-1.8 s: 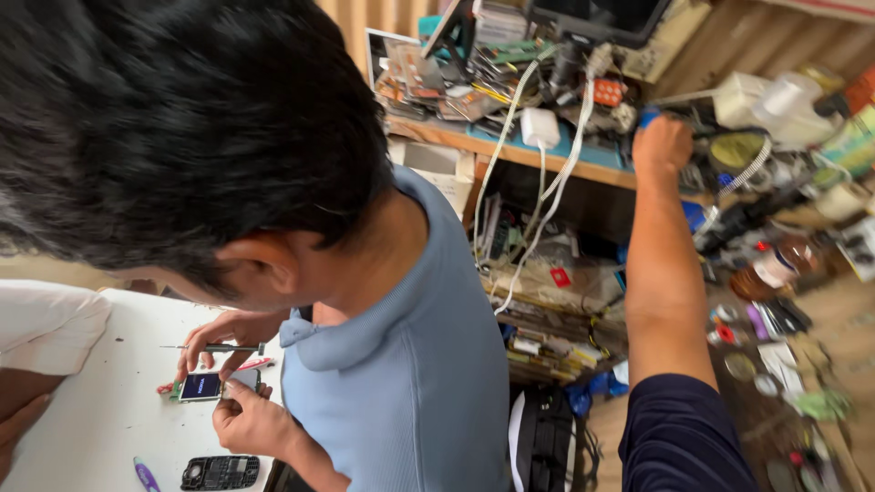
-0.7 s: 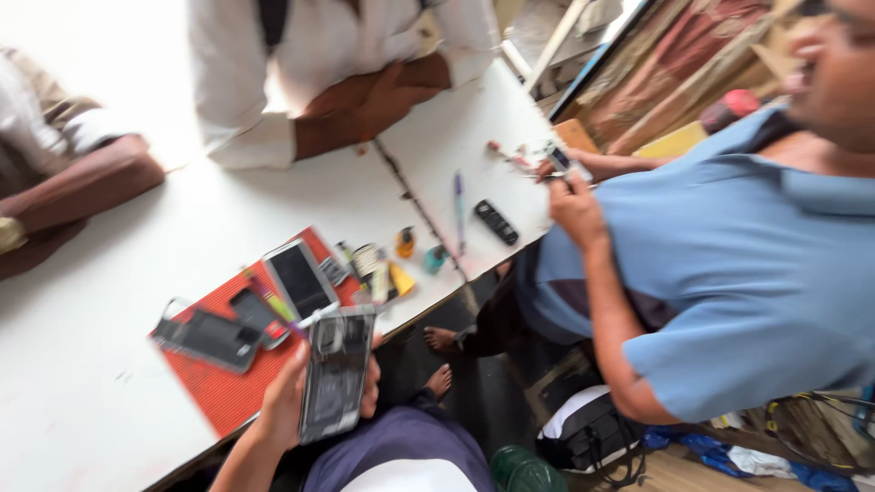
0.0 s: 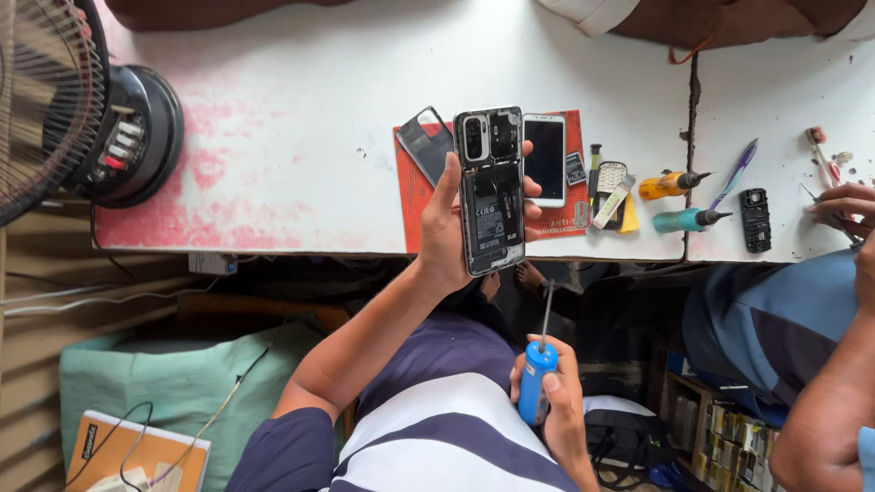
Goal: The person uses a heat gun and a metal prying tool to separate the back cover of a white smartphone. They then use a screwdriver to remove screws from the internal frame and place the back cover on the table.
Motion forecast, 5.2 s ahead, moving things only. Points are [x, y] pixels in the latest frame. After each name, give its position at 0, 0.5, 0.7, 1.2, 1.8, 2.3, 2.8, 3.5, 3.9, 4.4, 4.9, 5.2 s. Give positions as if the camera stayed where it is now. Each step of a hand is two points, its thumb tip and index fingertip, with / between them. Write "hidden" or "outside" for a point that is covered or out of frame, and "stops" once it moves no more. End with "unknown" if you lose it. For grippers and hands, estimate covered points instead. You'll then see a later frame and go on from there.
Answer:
smartphone with exposed battery and internals: [492, 191] [532, 205] [548, 207] [566, 204] [566, 206] [571, 215] [571, 218] [565, 206] [569, 197] [557, 195] [557, 197] [559, 204]
blue rotary tool with long metal tip: [536, 381] [588, 350] [599, 345] [608, 336] [602, 336] [596, 336] [596, 339] [597, 344] [595, 352] stops
left hand: [447, 156]/[526, 143] [506, 160]/[571, 183] [524, 158]/[580, 188] [546, 153]/[603, 191] [549, 157]/[598, 198] [556, 164]/[608, 206] [557, 167]/[609, 209] [541, 165]/[597, 188] [535, 162]/[598, 166] [515, 176]/[581, 156] [516, 179]/[580, 154] [525, 173]/[585, 169]
right hand: [547, 374]/[533, 348] [572, 349]/[585, 323] [581, 344]/[594, 318] [591, 337]/[603, 311] [585, 338]/[596, 311] [580, 338]/[588, 312] [580, 341]/[589, 316] [582, 345]/[590, 320] [580, 352]/[586, 327] [578, 354]/[583, 330] [573, 356]/[578, 332] [580, 352]/[587, 330]

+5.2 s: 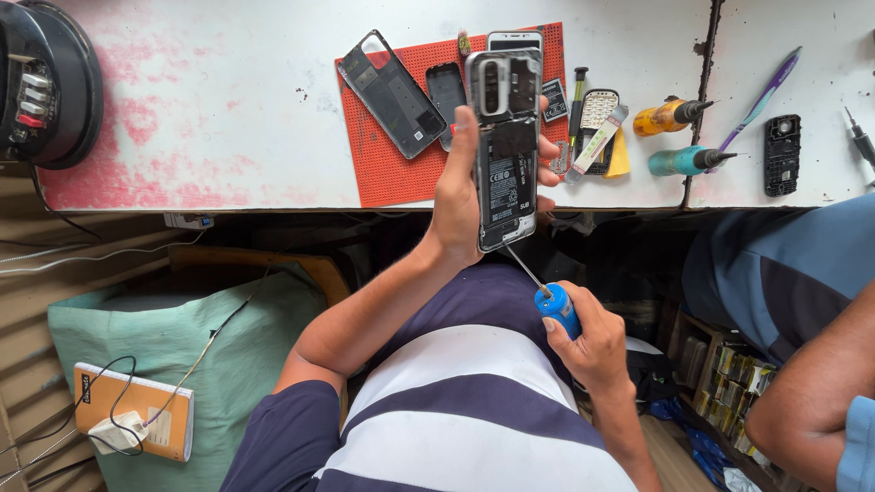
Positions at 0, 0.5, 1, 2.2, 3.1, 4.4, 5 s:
smartphone with exposed battery and internals: [506, 153] [536, 186] [533, 186] [529, 173] [475, 141] [475, 148] [476, 149]
blue rotary tool with long metal tip: [558, 313] [560, 312] [564, 312] [567, 313] [551, 313] [542, 313] [540, 314]
left hand: [458, 117]/[543, 105] [518, 124]/[583, 173] [516, 125]/[584, 172] [504, 121]/[570, 156] [424, 153]/[486, 86] [427, 162]/[480, 94] [430, 162]/[481, 93]
right hand: [542, 313]/[554, 288] [543, 315]/[554, 288] [547, 314]/[556, 287] [549, 314]/[562, 286] [534, 315]/[546, 291] [525, 316]/[537, 291] [526, 314]/[535, 289]

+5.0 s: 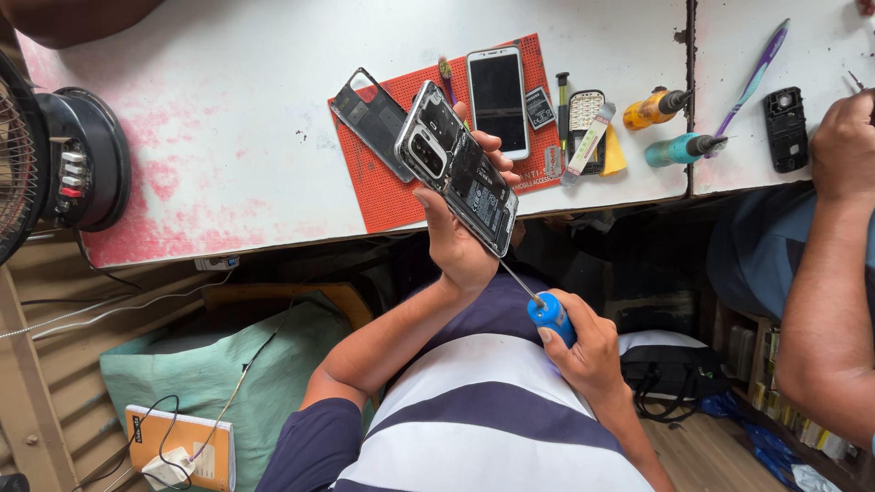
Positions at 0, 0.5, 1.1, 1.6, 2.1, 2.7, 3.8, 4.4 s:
smartphone with exposed battery and internals: [459, 169] [462, 175] [459, 180] [460, 183] [463, 186] [466, 196] [481, 201] [488, 207]
blue rotary tool with long metal tip: [552, 321] [551, 318] [546, 313] [546, 311] [541, 305] [534, 304] stops
left hand: [413, 188]/[460, 115] [416, 200]/[457, 123] [422, 211]/[438, 128] [427, 216]/[435, 131] [457, 233]/[434, 133] [460, 243]/[472, 176] [442, 208]/[481, 162] [442, 212]/[493, 170]
right hand: [537, 322]/[544, 296] [537, 321]/[544, 294] [534, 317]/[539, 289] [533, 316]/[539, 288] [529, 311]/[533, 283] [524, 313]/[525, 283] stops

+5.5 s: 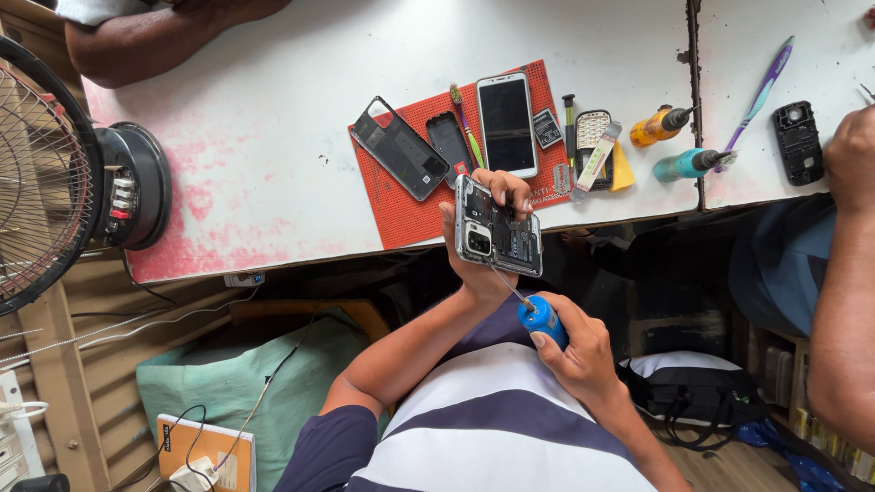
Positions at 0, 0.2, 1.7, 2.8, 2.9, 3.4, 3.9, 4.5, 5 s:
smartphone with exposed battery and internals: [498, 228] [504, 231] [466, 215] [473, 233] [473, 233] [465, 231] [477, 239] [452, 237] [380, 180]
blue rotary tool with long metal tip: [544, 324] [536, 325] [537, 341] [525, 340] [524, 340] [527, 344] [523, 341] [547, 332] [564, 314]
left hand: [439, 204]/[496, 206] [452, 206]/[502, 208] [439, 253]/[459, 182] [452, 281]/[469, 202] [453, 281]/[470, 202] [446, 283]/[464, 198] [459, 288]/[474, 204] [408, 251]/[456, 194] [294, 140]/[384, 115]
right hand: [530, 331]/[535, 302] [525, 335]/[529, 306] [533, 348]/[522, 326] [525, 346]/[508, 326] [525, 347]/[509, 328] [526, 347]/[508, 330] [524, 343]/[504, 328] [558, 324]/[524, 305] [572, 292]/[540, 281]

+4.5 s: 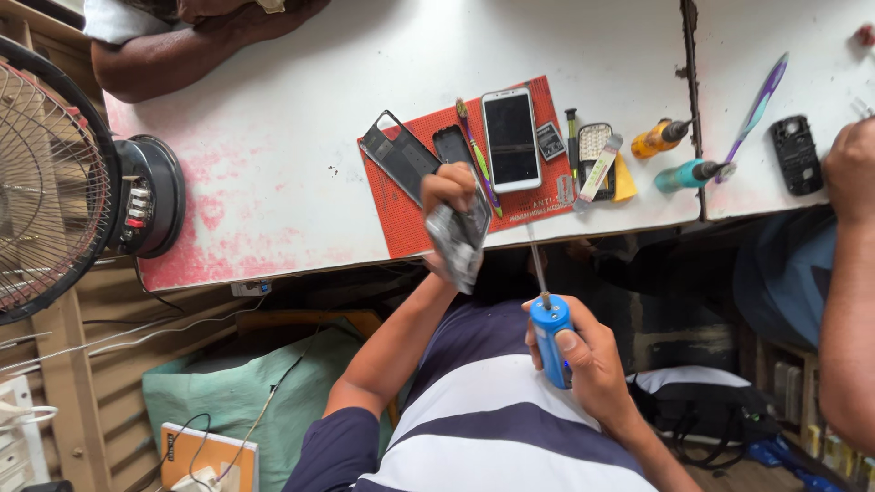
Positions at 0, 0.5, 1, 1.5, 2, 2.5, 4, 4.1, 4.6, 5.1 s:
smartphone with exposed battery and internals: [459, 242] [387, 190] [378, 193] [389, 183] [385, 202] stops
blue rotary tool with long metal tip: [552, 339] [569, 322] [565, 317] [541, 307] [535, 322] [531, 325] [534, 325] [537, 328] [542, 332] [539, 336]
small metal razor blade: [566, 189] [566, 189] [566, 189] [566, 189] [566, 189] [565, 185] [582, 230] [589, 249] [592, 244] [586, 239]
left hand: [415, 258]/[462, 202] [306, 151]/[392, 128] [351, 126]/[369, 152] [405, 146]/[379, 146] [553, 245]/[558, 252] [541, 243]/[549, 251] [550, 246]/[558, 255] [558, 253]/[564, 260] [569, 260]/[576, 263] [573, 267]/[576, 269]
right hand: [563, 331]/[529, 313] [576, 300]/[545, 290] [571, 294]/[540, 286] [565, 275]/[522, 272] [569, 222]/[565, 194] [561, 197]/[553, 180] [584, 232]/[585, 206] [596, 250]/[602, 238] [609, 243]/[611, 228] [603, 233]/[609, 236]

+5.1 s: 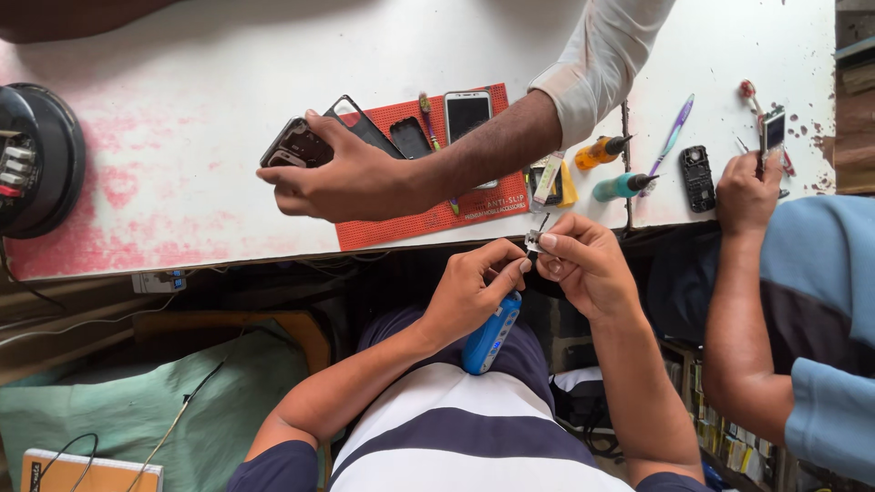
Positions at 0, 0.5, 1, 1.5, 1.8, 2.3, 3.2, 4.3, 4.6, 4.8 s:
blue rotary tool with long metal tip: [492, 332] [493, 341] [493, 344] [497, 352] [496, 353] [495, 353] [492, 352] [480, 337] [484, 342] [486, 343]
small metal razor blade: [536, 242] [545, 251] [552, 286] [555, 272] [571, 278] [549, 271] [540, 266] [504, 199] stops
left hand: [526, 266]/[527, 269] [530, 283]/[529, 282] [530, 288]/[535, 288] [530, 301]/[538, 295] [530, 299]/[539, 294] [532, 300]/[529, 300] [524, 291]/[524, 292] [505, 263]/[506, 271] [513, 273]/[513, 279] [516, 275]/[516, 279]
right hand: [551, 237]/[556, 240] [561, 248]/[564, 256] [572, 277]/[578, 281] [577, 264]/[578, 267] [586, 275]/[591, 283] [566, 266]/[568, 271] [555, 263]/[557, 267] [527, 234]/[519, 218] [538, 236]/[530, 238] [540, 234]/[535, 238]

